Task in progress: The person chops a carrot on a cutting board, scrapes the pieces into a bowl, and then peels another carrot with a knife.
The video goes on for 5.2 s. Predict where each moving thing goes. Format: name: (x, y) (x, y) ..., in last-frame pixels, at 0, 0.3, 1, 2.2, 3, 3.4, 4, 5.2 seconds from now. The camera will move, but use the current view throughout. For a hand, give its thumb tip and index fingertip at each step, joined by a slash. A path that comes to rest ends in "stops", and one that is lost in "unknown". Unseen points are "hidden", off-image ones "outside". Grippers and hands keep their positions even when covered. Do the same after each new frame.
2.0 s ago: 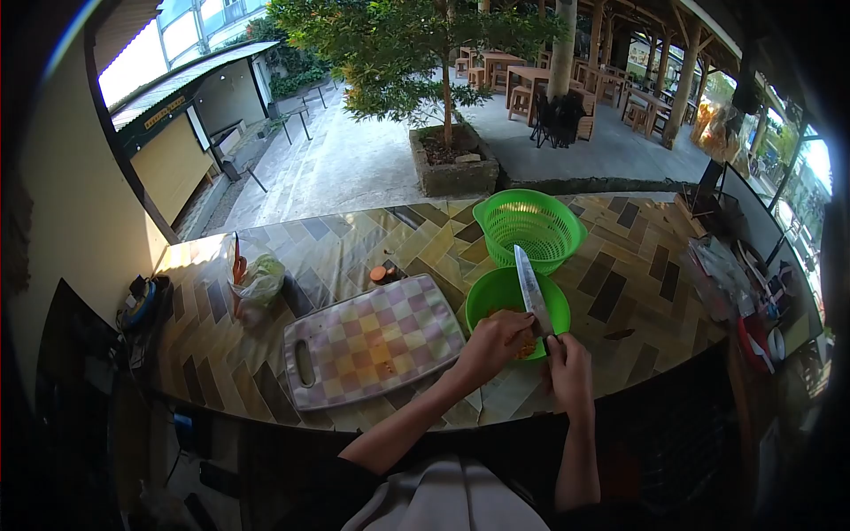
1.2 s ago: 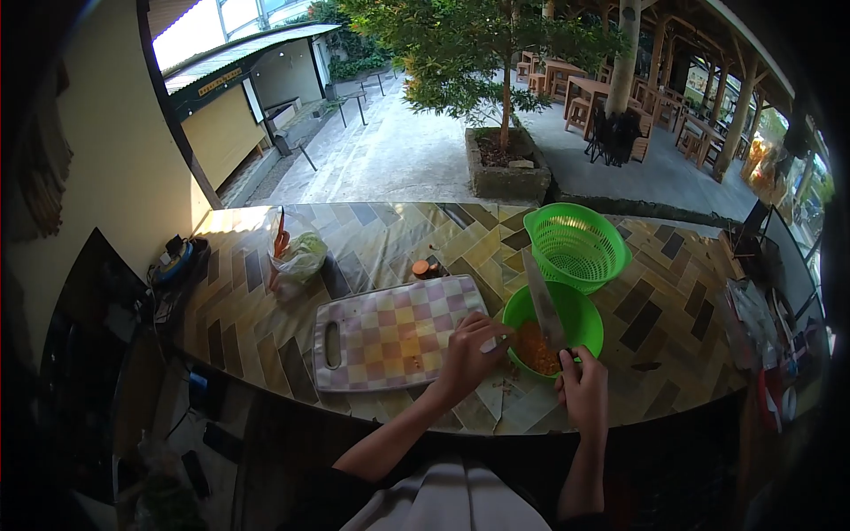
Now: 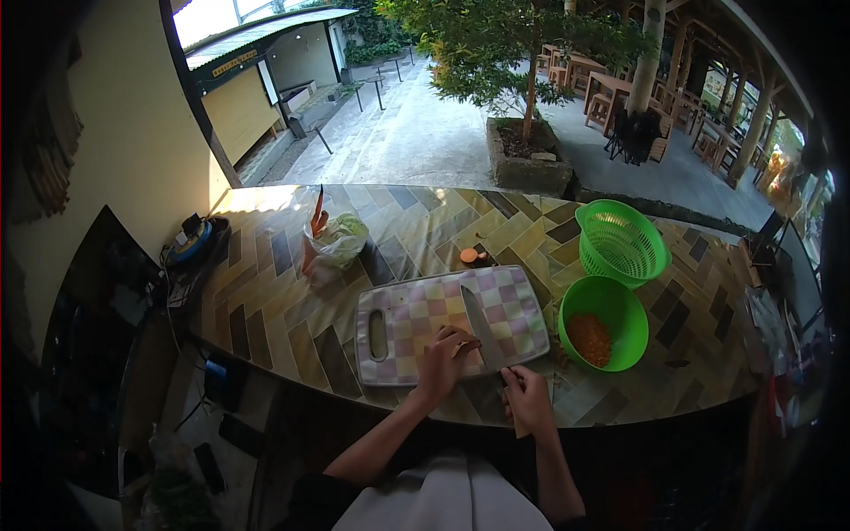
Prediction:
large kitchen knife: (489, 345) (583, 316) (607, 326) (416, 314) (406, 309) (409, 310) (406, 292) (499, 307)
long curved carrot: hidden hidden hidden hidden hidden (297, 225) (350, 270) (448, 332)
plastic bag with cabbage: (335, 247) (335, 247) (335, 247) (324, 251) (331, 264) stops
pinch of chopped carrot bits: (467, 348) (570, 322) hidden hidden hidden hidden hidden hidden
left hand: (473, 346)/(474, 340) (564, 326)/(568, 314) (579, 365)/(582, 353) (334, 287)/(329, 285) (319, 237)/(320, 232) (291, 220)/(296, 211) (311, 241)/(321, 239) (407, 378)/(408, 320)
right hand: (504, 369)/(502, 386) (591, 357)/(587, 371) (617, 365)/(618, 376) (432, 346)/(443, 344) (419, 341)/(430, 341) (420, 338)/(431, 339) (412, 332)/(418, 334) (479, 349)/(495, 342)

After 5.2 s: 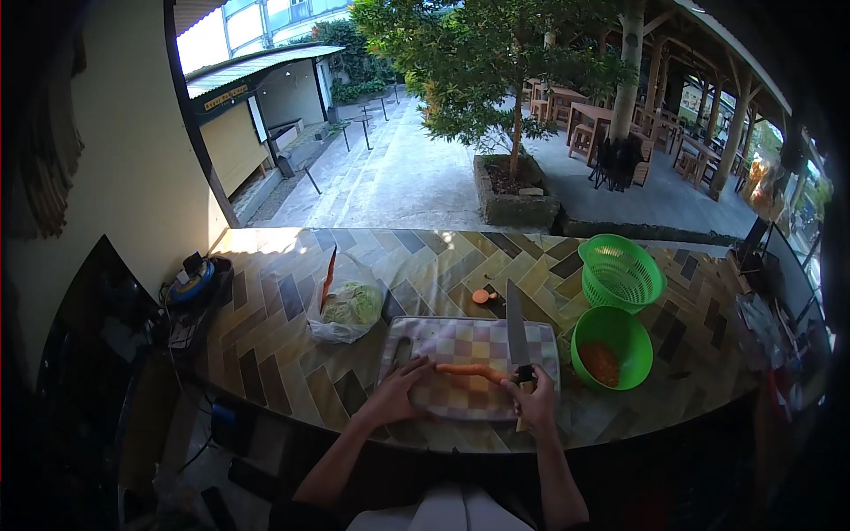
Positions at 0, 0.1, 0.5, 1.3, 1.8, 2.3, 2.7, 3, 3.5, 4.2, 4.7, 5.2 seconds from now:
large kitchen knife: (518, 342) (516, 343) (501, 339) (513, 387) (505, 394) (504, 399) (500, 400) (504, 394) (502, 398) (496, 386) (500, 393) (540, 393)
long curved carrot: (471, 370) (470, 371) (465, 382) (454, 388) (452, 390) (452, 389) (451, 391) (452, 391) (452, 391) (452, 393) (450, 390) (448, 379)
left hand: (436, 417)/(432, 362) (433, 413)/(430, 362) (441, 394)/(430, 355) (480, 391)/(494, 372) (477, 388)/(484, 375) (483, 387)/(486, 375) (483, 385)/(487, 373) (483, 385)/(488, 373) (484, 384)/(487, 372) (483, 385)/(488, 373) (486, 377)/(484, 367) (505, 384)/(517, 370)
right hand: (503, 383)/(516, 375) (502, 383)/(515, 375) (494, 387)/(506, 378) (516, 426)/(528, 408) (509, 431)/(517, 434) (508, 435)/(518, 435) (501, 440)/(512, 438) (506, 438)/(516, 439) (505, 437)/(517, 439) (498, 421)/(507, 422) (506, 426)/(516, 428) (537, 433)/(540, 438)

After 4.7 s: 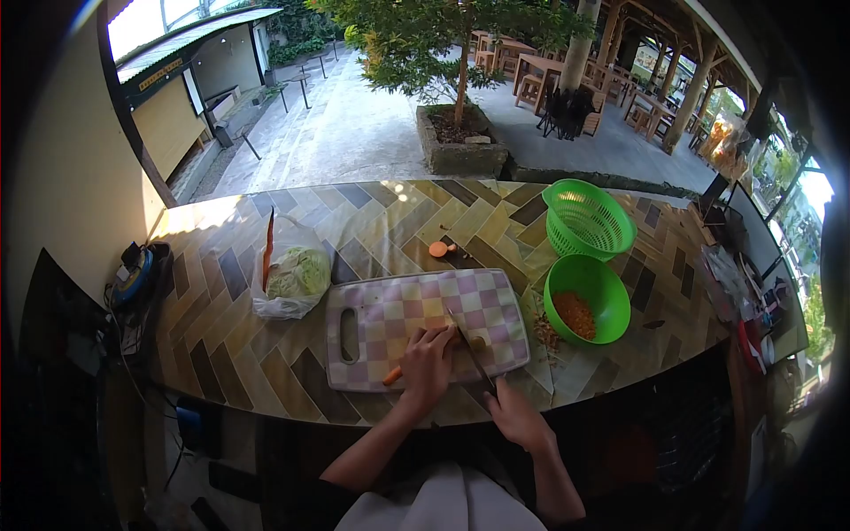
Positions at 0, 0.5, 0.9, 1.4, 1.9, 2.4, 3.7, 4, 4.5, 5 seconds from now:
large kitchen knife: (473, 356) (518, 353) (516, 363) (508, 346) (511, 345) (489, 356) (475, 360) (480, 364) (509, 354) (507, 347)
long curved carrot: (418, 358) (414, 347) (414, 347) (424, 343) (434, 341) (435, 377) (437, 377) (439, 380) (442, 373) (438, 370)
left hand: (456, 340)/(452, 330) (477, 346)/(489, 329) (468, 262)/(462, 256) (456, 329)/(459, 306) (422, 322)/(407, 304) (459, 369)/(464, 358) (463, 358)/(466, 354) (457, 360)/(465, 351) (476, 359)/(480, 347) (487, 335)/(494, 326)
right hand: (485, 393)/(496, 393) (520, 398)/(524, 402) (518, 398)/(524, 408) (513, 388)/(518, 396) (510, 387)/(508, 396) (501, 400)/(510, 403) (481, 398)/(491, 401) (486, 398)/(496, 400) (514, 388)/(517, 402) (519, 386)/(516, 401)

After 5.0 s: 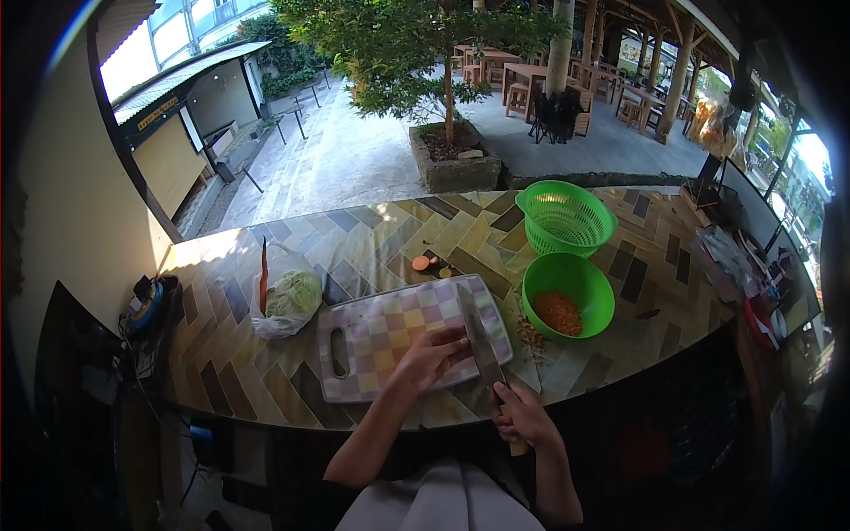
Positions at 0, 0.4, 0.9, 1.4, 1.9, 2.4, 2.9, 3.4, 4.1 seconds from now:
large kitchen knife: (482, 348) (481, 339) (478, 339) (471, 333) (411, 374) (392, 392) (393, 396) (390, 393) (391, 387)
long curved carrot: (422, 373) (422, 373) (422, 373) (421, 329) (423, 329) (420, 337) stops
left hand: (463, 338)/(472, 329) (431, 276)/(433, 266) (423, 329)/(413, 320) (416, 340)/(431, 343) (413, 341)/(434, 334) (412, 338)/(434, 341) stops
right hand: (496, 385)/(496, 400) (494, 371)/(491, 386) (492, 372)/(492, 388) (483, 370)/(483, 374) (449, 395)/(443, 358) (432, 403)/(425, 362) (436, 407)/(424, 366) (436, 409)/(419, 376) (430, 403)/(415, 371)

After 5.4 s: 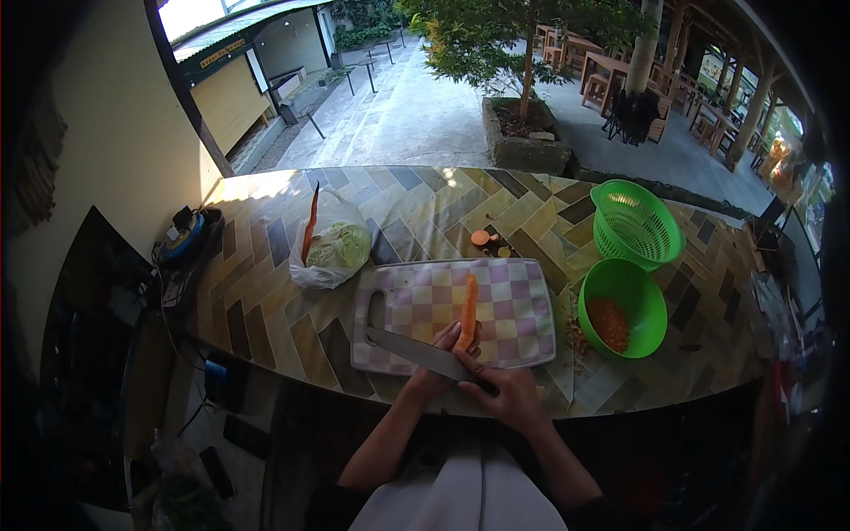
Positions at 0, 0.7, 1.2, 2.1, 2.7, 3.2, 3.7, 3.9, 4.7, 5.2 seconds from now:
large kitchen knife: (430, 357) (430, 357) (432, 359) (435, 354) (437, 343) (437, 339) stops
left hand: (455, 323)/(475, 330) (456, 321)/(475, 329) (456, 321)/(474, 329) (459, 328)/(478, 333) (458, 324)/(476, 327) (468, 344)/(474, 325) (470, 345)/(478, 330) (478, 352)/(475, 328) (457, 327)/(479, 321) (458, 330)/(471, 317)
right hand: (462, 387)/(458, 350) (466, 389)/(461, 350) (467, 391)/(463, 348) (468, 384)/(465, 342) (464, 376)/(465, 337) (466, 371)/(467, 333) (468, 366)/(470, 327) (471, 367)/(475, 323) (475, 372)/(477, 328) (478, 370)/(477, 327)

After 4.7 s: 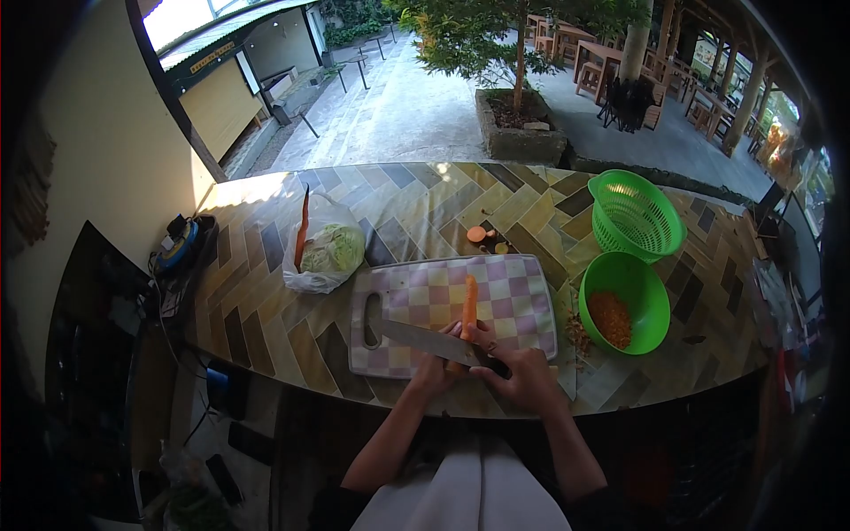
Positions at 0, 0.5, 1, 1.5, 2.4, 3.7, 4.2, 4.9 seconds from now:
large kitchen knife: (438, 345) (441, 343) (444, 342) (448, 336) (451, 338) (453, 340) (454, 330) (455, 332)
left hand: (455, 329)/(477, 321) (456, 331)/(470, 317) (466, 338)/(473, 320) (463, 351)/(470, 327) (469, 351)/(479, 323) (476, 371)/(479, 345) stops
right hand: (474, 375)/(475, 330) (477, 372)/(475, 328) (480, 368)/(477, 325) (479, 366)/(479, 322) (484, 368)/(481, 325) (489, 373)/(488, 323) stops

